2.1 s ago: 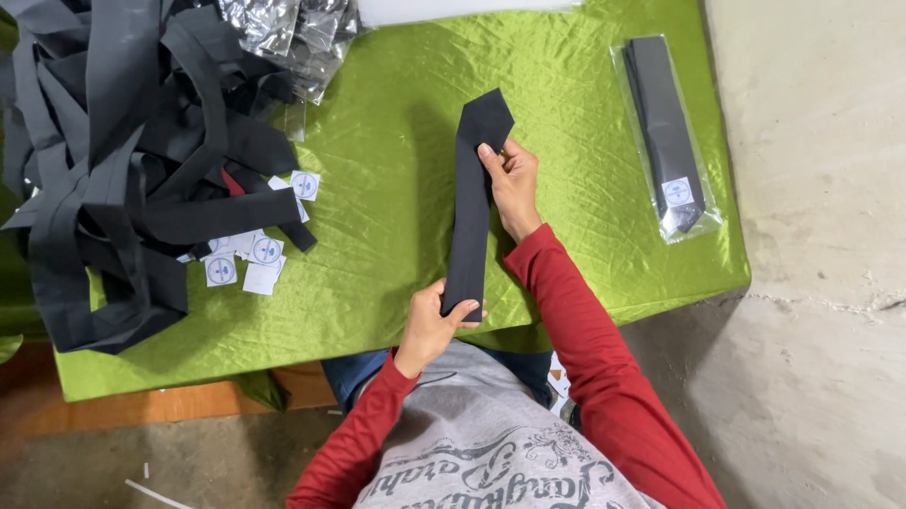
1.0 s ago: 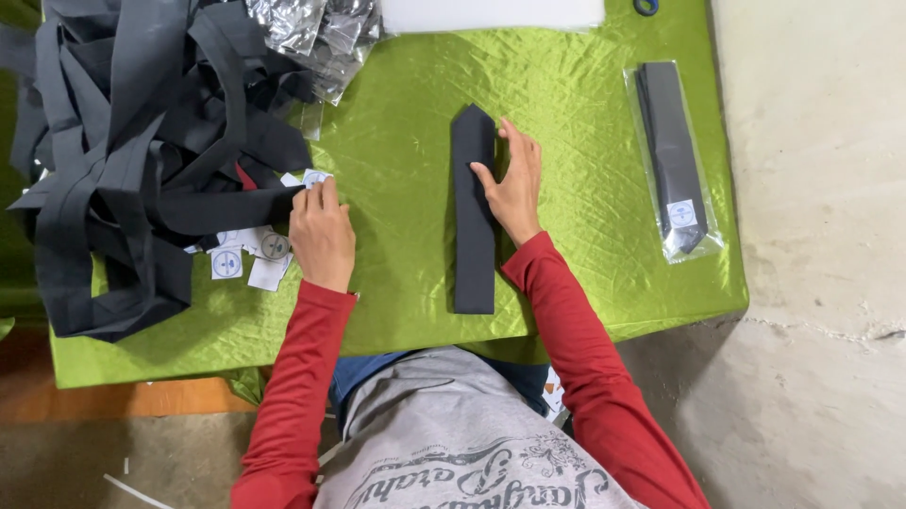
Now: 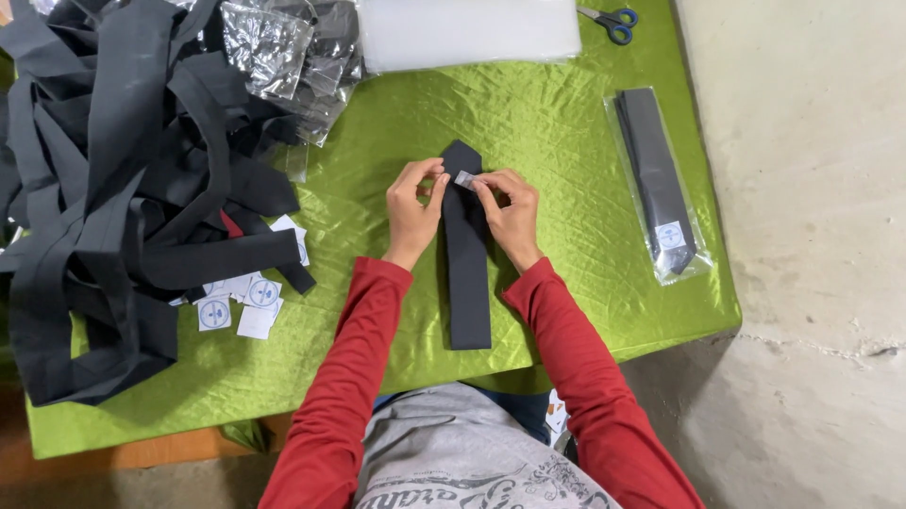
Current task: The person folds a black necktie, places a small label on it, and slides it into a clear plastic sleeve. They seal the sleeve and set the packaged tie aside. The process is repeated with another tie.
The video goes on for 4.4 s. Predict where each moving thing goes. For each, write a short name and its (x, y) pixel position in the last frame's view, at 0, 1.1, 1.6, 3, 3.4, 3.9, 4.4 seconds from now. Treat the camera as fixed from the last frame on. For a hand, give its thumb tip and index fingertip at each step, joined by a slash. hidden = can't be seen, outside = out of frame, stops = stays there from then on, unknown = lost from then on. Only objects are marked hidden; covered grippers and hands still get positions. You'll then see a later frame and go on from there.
left hand: (445, 174)/(443, 160) (449, 189)/(447, 155) (456, 185)/(445, 158) (459, 176)/(451, 191) (454, 183)/(451, 170) (449, 176)/(451, 168) (400, 147)/(399, 133)
right hand: (473, 183)/(471, 180) (469, 184)/(477, 162) (483, 163)/(477, 147) (471, 165)/(473, 156) (479, 171)/(473, 161) (488, 165)/(486, 162) (494, 60)/(490, 34)

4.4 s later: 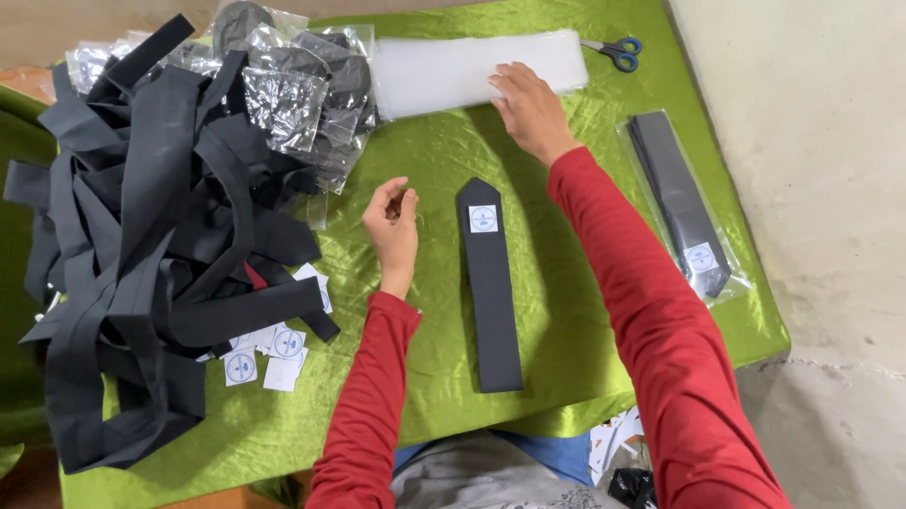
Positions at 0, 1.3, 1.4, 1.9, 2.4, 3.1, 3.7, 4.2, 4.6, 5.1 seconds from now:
black necktie: (488, 286) (488, 286) (488, 286) (488, 286) (488, 286) (461, 312) (463, 296) (463, 292) (457, 297) (456, 296)
small white label with blue logo: (483, 219) (483, 219) (483, 219) (483, 219) (483, 219) (454, 244) (459, 225) (463, 225) (454, 228) (458, 232)
clear plastic sleeve: (478, 72) (425, 133) (423, 132) (422, 141) (421, 138) (414, 130) (455, 137) (433, 140) (423, 139) (423, 139)
left hand: (410, 193)/(408, 180) (438, 193)/(437, 177) (432, 188)/(430, 177) (449, 193)/(410, 164) (424, 195)/(409, 174) (419, 191)/(399, 173) (427, 206)/(424, 179) (437, 212)/(417, 171) (435, 206)/(399, 165) (433, 210)/(399, 162)
right hand: (495, 103)/(489, 79) (473, 89)/(467, 85) (466, 125)/(470, 94) (478, 180)/(478, 185) (464, 197)/(484, 182) (451, 233)/(474, 186) (456, 213)/(488, 165) (448, 212)/(459, 198) (446, 219)/(462, 183) (452, 229)/(469, 175)

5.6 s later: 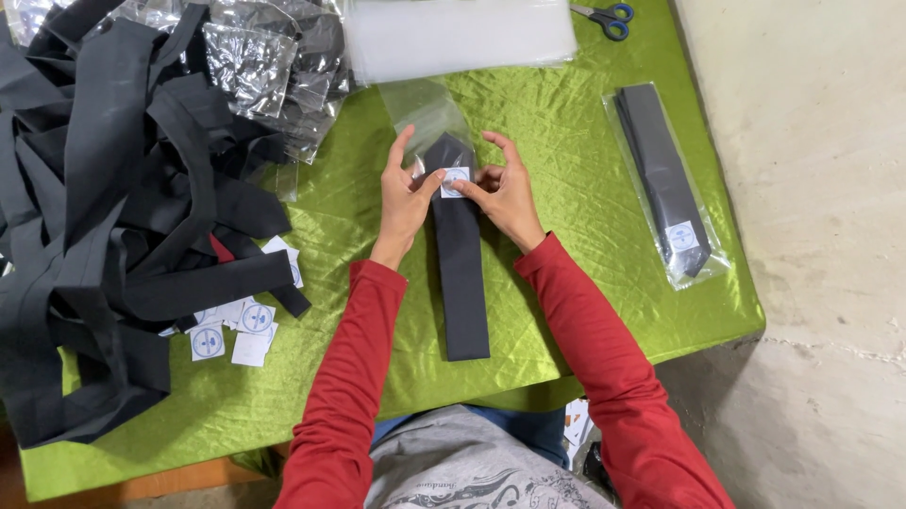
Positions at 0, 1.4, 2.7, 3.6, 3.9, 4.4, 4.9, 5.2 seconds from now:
small white label with blue logo: (454, 182) (449, 175) (437, 168) (442, 175) (437, 172) (438, 175) (442, 177) (443, 181)
clear plastic sleeve: (420, 99) (411, 105) (403, 113) (417, 118) stops
left hand: (438, 170)/(407, 123) (435, 167)/(414, 123) (426, 157)/(435, 156) (425, 150)/(425, 185) (438, 164)/(433, 181) (437, 168)/(440, 164) (439, 166)/(439, 163) (441, 174)/(440, 162)
right hand: (454, 184)/(484, 134) (464, 193)/(459, 173) (453, 202)/(463, 198) (447, 190)/(463, 174) (453, 196)/(460, 169) (444, 187)/(469, 162) (445, 183)/(469, 158) (450, 262)/(469, 210)

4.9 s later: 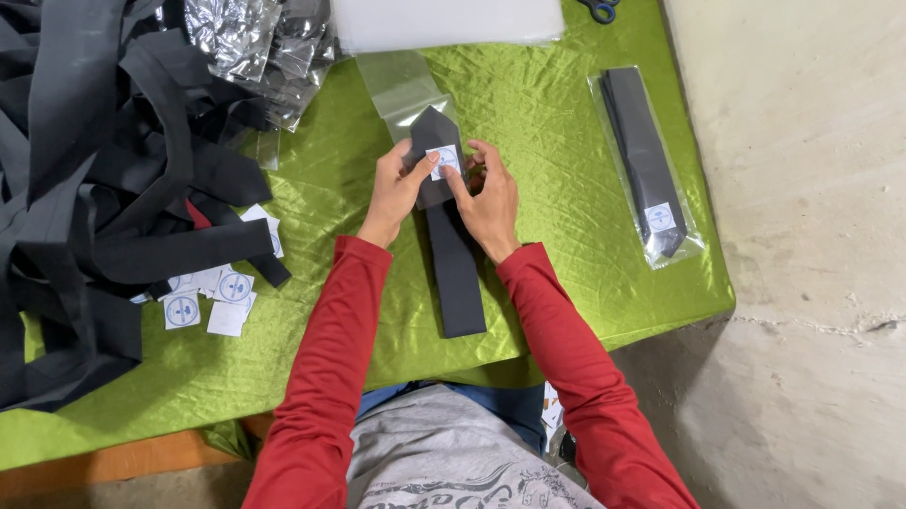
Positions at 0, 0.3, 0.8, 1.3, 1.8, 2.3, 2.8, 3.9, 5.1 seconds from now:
black necktie: (449, 226) (451, 225) (452, 226) (457, 232) (451, 226) (450, 238) (437, 238) (441, 236) (454, 254)
small white label with blue logo: (443, 161) (444, 166) (439, 163) (448, 166) (440, 166) (445, 180) (444, 187) (449, 188) (458, 192)
clear plastic sleeve: (411, 103) (413, 101) (423, 123) (438, 167) (446, 224) (444, 237) (435, 235) (440, 235) (451, 248)
left hand: (440, 150)/(439, 147) (441, 159)/(440, 146) (449, 185)/(434, 153) (456, 226)/(446, 191) (465, 294)/(445, 251) (439, 306)/(398, 284) (403, 352)/(419, 334) (411, 349)/(422, 334) (459, 209)/(437, 176)
right hand: (444, 168)/(469, 144) (449, 248)/(469, 195) (470, 329)/(470, 308) (469, 332)/(477, 307) (469, 320)/(492, 295) (453, 337)/(461, 329) (427, 330)/(417, 300) (404, 324)/(377, 287) (461, 152)/(470, 127)

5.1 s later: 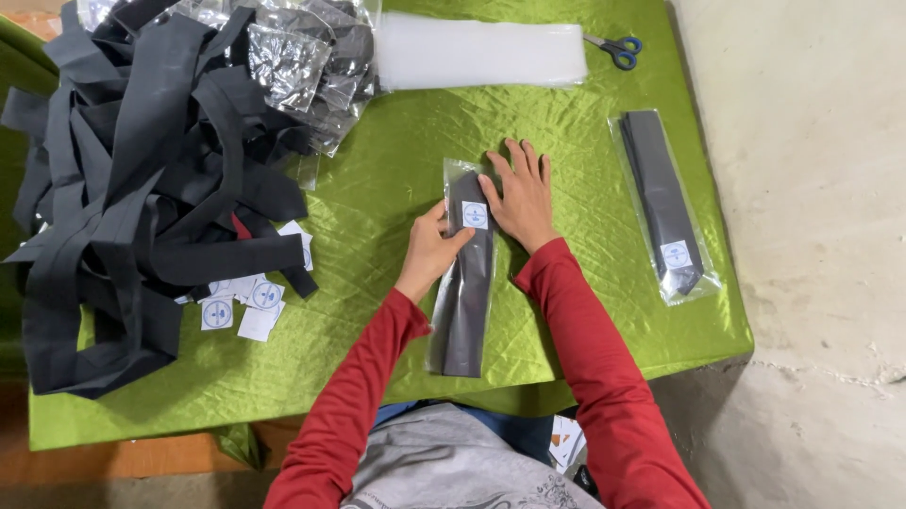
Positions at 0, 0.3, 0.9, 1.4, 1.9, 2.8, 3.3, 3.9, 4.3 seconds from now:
black necktie: (469, 273) (474, 247) (499, 229) (494, 226) (483, 208) (468, 221) (474, 231) (468, 221) (453, 242)
small white label with blue logo: (476, 215) (477, 191) (518, 172) (522, 172) (525, 164) (514, 182) (518, 188) (506, 179) (490, 188)
clear plastic sleeve: (466, 267) (471, 243) (498, 222) (494, 221) (485, 201) (469, 215) (475, 222) (471, 217) (453, 240)
left hand: (476, 230)/(457, 199) (471, 207)/(460, 173) (471, 273)/(468, 239) (436, 308)/(434, 284) (413, 280)/(400, 253) (406, 280)/(383, 256) (414, 287)/(394, 257) (413, 285)/(389, 254) (398, 299)/(371, 269)
right hand: (481, 178)/(490, 155) (506, 161)/(518, 133) (530, 151)/(527, 159) (536, 152)/(533, 160) (544, 149)/(541, 156) (557, 150)/(547, 151) (566, 153)/(561, 144) (405, 276)/(393, 236) (479, 182)/(483, 154)

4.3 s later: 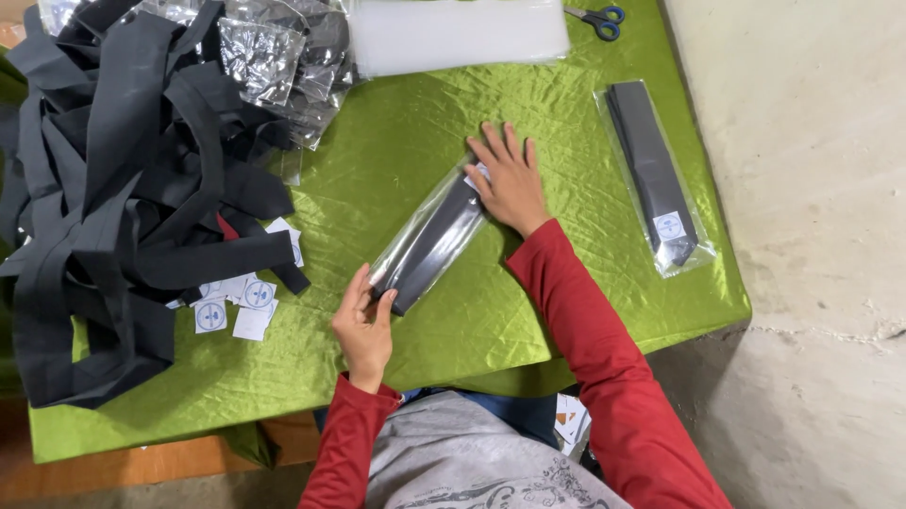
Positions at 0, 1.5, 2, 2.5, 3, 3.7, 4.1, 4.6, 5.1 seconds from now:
black necktie: (443, 233) (470, 253) (472, 256) (472, 257) (482, 245) (466, 244) (466, 246) (461, 263) (471, 260)
small white label with blue logo: (477, 175) (484, 318) (488, 318) (481, 317) (487, 304) (463, 306) (463, 307) (465, 326) (482, 323)
clear plastic sleeve: (443, 230) (471, 257) (474, 262) (473, 261) (482, 248) (464, 249) (464, 250) (461, 267) (473, 266)
left hand: (391, 294)/(361, 266) (440, 179)/(426, 147) (444, 177)/(432, 144) (455, 190)/(436, 155) (473, 296)/(454, 257) (373, 282)/(369, 256) (469, 178)/(463, 156) (460, 160)/(464, 155) (459, 159)/(459, 148)
right hand: (465, 170)/(468, 141) (465, 161)/(467, 137) (473, 153)/(475, 146) (462, 157)/(467, 146) (484, 143)/(487, 135) (485, 146)/(487, 129) (482, 147)/(482, 135) (465, 152)/(458, 146) (471, 158)/(479, 124)

